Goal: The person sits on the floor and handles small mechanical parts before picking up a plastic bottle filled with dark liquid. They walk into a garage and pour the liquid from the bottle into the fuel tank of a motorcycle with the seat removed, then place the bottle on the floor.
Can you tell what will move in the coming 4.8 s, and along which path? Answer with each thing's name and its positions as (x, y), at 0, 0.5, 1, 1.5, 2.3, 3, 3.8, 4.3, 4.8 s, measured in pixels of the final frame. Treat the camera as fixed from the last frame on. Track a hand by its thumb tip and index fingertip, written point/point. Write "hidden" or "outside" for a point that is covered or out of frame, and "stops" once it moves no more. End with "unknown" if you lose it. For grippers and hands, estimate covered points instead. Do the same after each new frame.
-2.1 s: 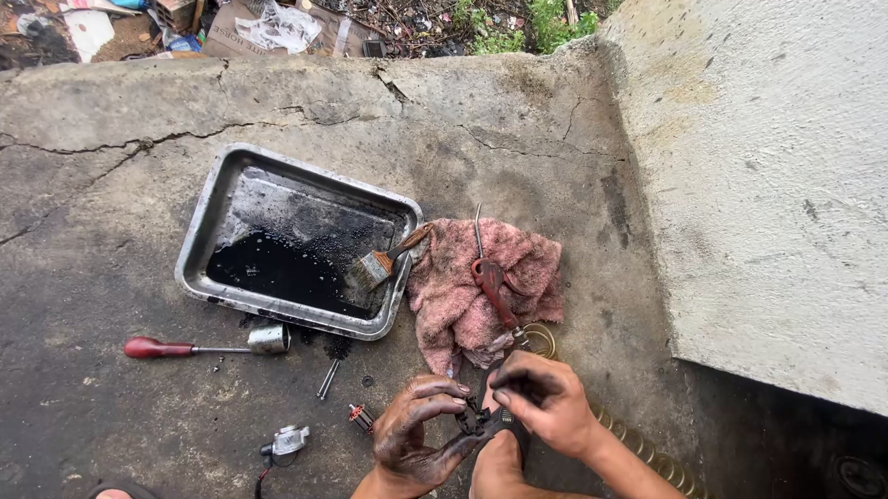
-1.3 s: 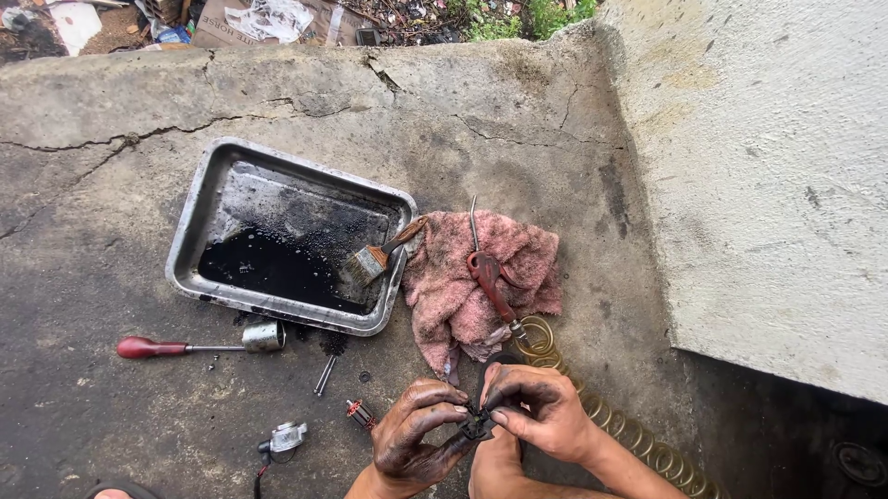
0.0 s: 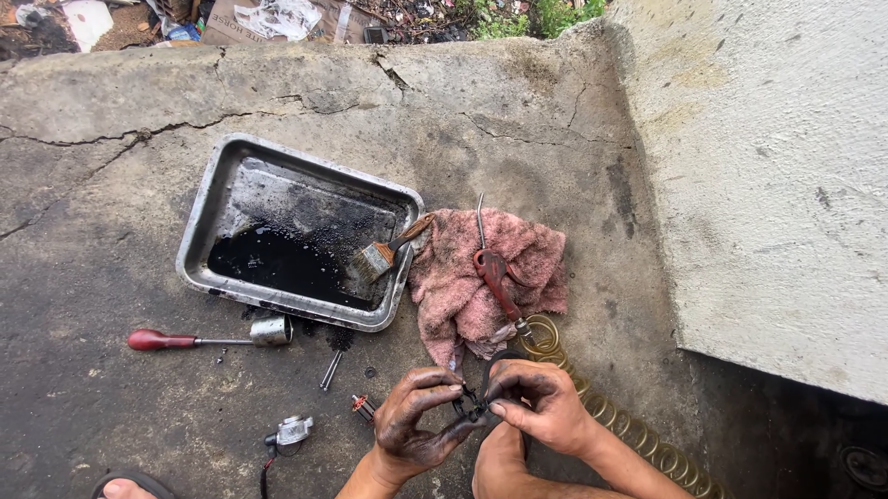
small black ring-shaped motor part: (469, 406) (371, 363) (391, 382) (410, 396) stops
silver motor end cap with cable: (291, 431) (291, 431) (291, 431) (291, 431) (293, 441) (245, 417) (244, 418) (261, 418) hidden
left hand: (482, 420)/(456, 389) (372, 381)/(384, 345) (387, 395)/(400, 371) (375, 383)/(385, 356) (316, 422)/(283, 416) (263, 421)/(261, 407) (228, 394)/(266, 384) (277, 412)/(260, 398) (278, 352)/(261, 318)
right hand: (497, 409)/(496, 399) (484, 364)/(485, 350) (460, 378)/(461, 357) (455, 370)/(458, 346) (452, 352)/(450, 307) (461, 330)/(466, 317) (464, 327)/(470, 319) (452, 336)/(460, 321) outside

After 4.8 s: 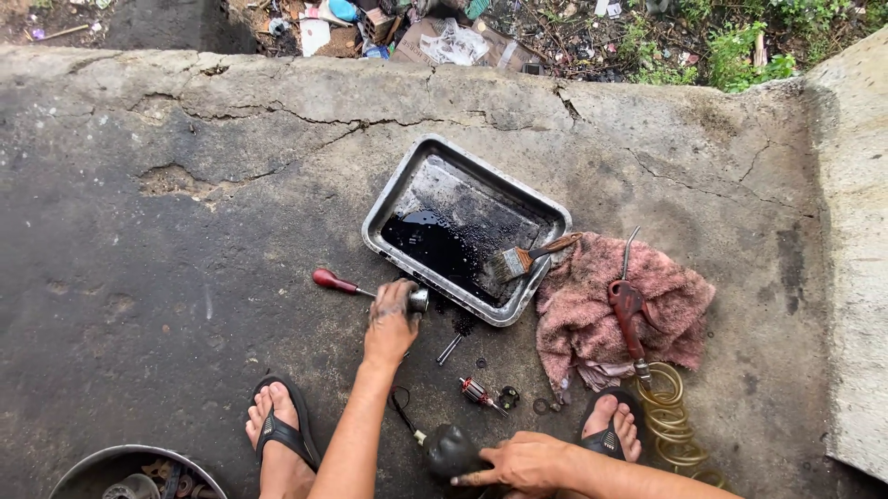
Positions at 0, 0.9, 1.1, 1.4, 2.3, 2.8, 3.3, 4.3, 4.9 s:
red-handled screwdriver: (347, 286) (350, 304) (366, 320) stops
dirty dark plastic bottle: (465, 459) (462, 458) (462, 458) (462, 458) (428, 239) (460, 216) (466, 225) (446, 235) (468, 249)
left hand: (415, 317)/(411, 284) (427, 320)/(414, 286) (431, 293)/(421, 279) (507, 404)/(511, 383) (451, 262)/(488, 222) (498, 248)/(499, 212) (510, 265)/(510, 223) (495, 269)/(496, 224) (513, 287)/(521, 243)
right hand: (503, 498)/(452, 480) (632, 309)/(574, 300) (668, 305)/(676, 294) (608, 337)/(596, 335) (567, 237)/(495, 249) (490, 264)/(487, 267) (489, 267)/(483, 270) (503, 266)/(493, 279) (554, 234)/(491, 237)

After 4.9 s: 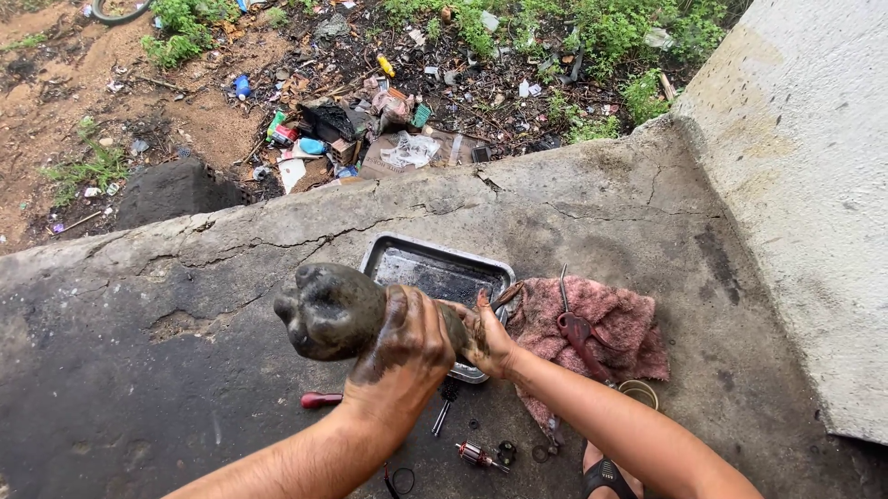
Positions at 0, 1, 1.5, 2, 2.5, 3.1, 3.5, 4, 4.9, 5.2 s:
dirty dark plastic bottle: (366, 319) (355, 322) (353, 319) (356, 319) (375, 253) (517, 238) (543, 248) (528, 261) (713, 325) (806, 351)
left hand: (419, 340)/(416, 305) (405, 336)/(401, 310) (397, 334)/(394, 302) (406, 334)/(401, 302) (395, 293)/(433, 261) (396, 279)/(426, 254) (382, 284)/(449, 283) (455, 314)/(459, 309) (526, 360)/(518, 334) (533, 349)/(531, 328)
right hand: (484, 289)/(436, 304) (478, 296)/(433, 311) (444, 344)/(443, 336) (448, 333)/(450, 350) (476, 313)/(451, 281) (486, 283)/(507, 246) (493, 291)/(502, 265) (487, 316)/(492, 288) (694, 361)/(745, 341) (593, 377)/(628, 360)

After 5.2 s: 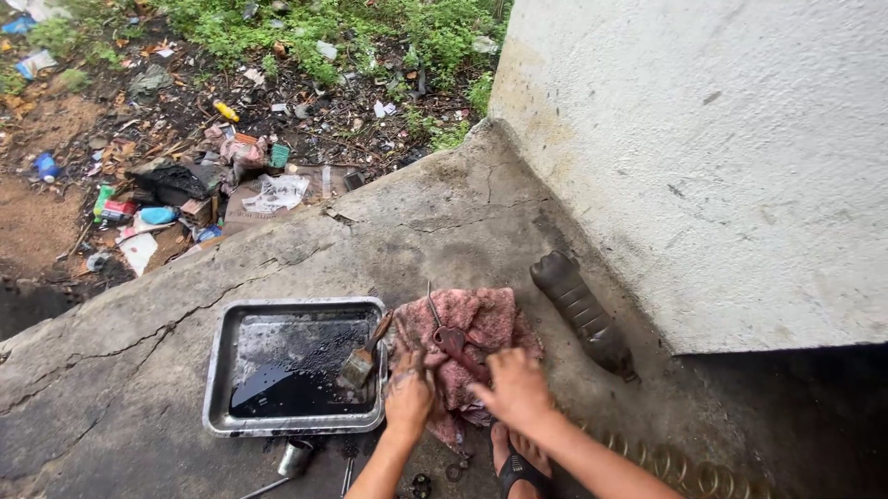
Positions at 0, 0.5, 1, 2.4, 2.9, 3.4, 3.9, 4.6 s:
dirty dark plastic bottle: (583, 313) (583, 313) (583, 313) (583, 313) (583, 313) (583, 313) (583, 313) (624, 307)
pink rag: (462, 349) (450, 352) (473, 319) (423, 302) (396, 311) (499, 282) (525, 314) (517, 338)
red air blow gun with coiled hose: (455, 345) (493, 337) (548, 325) (548, 325) (548, 325) (548, 325) hidden hidden
left hand: (424, 372)/(418, 351) (374, 307)/(416, 306) (460, 335)/(476, 303) (395, 298)/(398, 280) (411, 296)/(427, 284) (410, 328)/(474, 286) (554, 339)/(542, 288) (520, 309)/(505, 266)
right hand: (478, 381)/(504, 353) (523, 348)/(542, 313) (462, 284)/(475, 263) (521, 289)/(440, 278) (479, 340)/(466, 321) (464, 310)/(448, 284) (497, 324)/(487, 291) (649, 370)/(682, 351)

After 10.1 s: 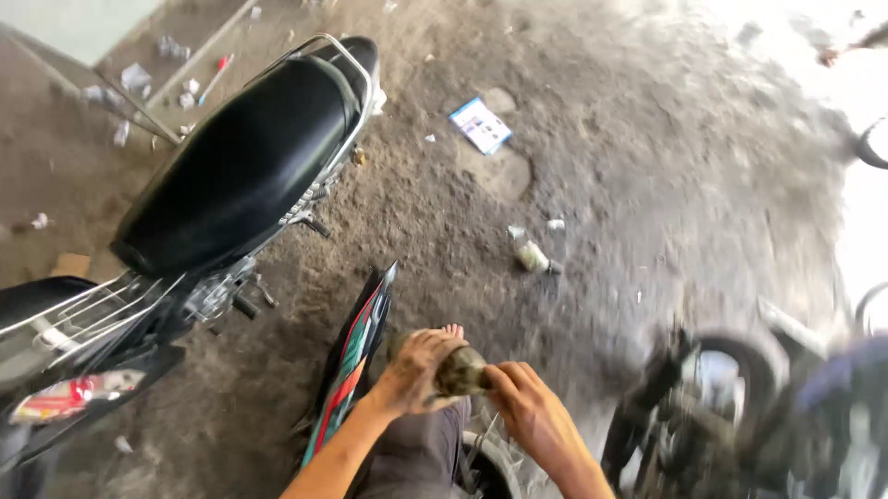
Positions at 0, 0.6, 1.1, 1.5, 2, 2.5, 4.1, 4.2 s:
dirty dark plastic bottle: (447, 367) (363, 179) (368, 110) (382, 119) (346, 123) (268, 131) (358, 140) (351, 135)
black motorcycle seat: (243, 166) (243, 166) (265, 184) (275, 202) (274, 198) (181, 216) (11, 295) (11, 295)
left hand: (455, 408)/(459, 350) (372, 203)/(351, 160) (362, 126)/(363, 102) (377, 135)/(377, 127) (371, 124)/(368, 112) (295, 160)/(247, 113) (391, 115)/(350, 170) (379, 112)/(338, 168)
right hand: (493, 409)/(489, 379) (427, 177)/(427, 178) (367, 163)/(363, 151) (350, 201)/(345, 191) (393, 181)/(394, 181) (383, 168)/(378, 169) (158, 128)/(167, 130) (159, 114)/(167, 119)

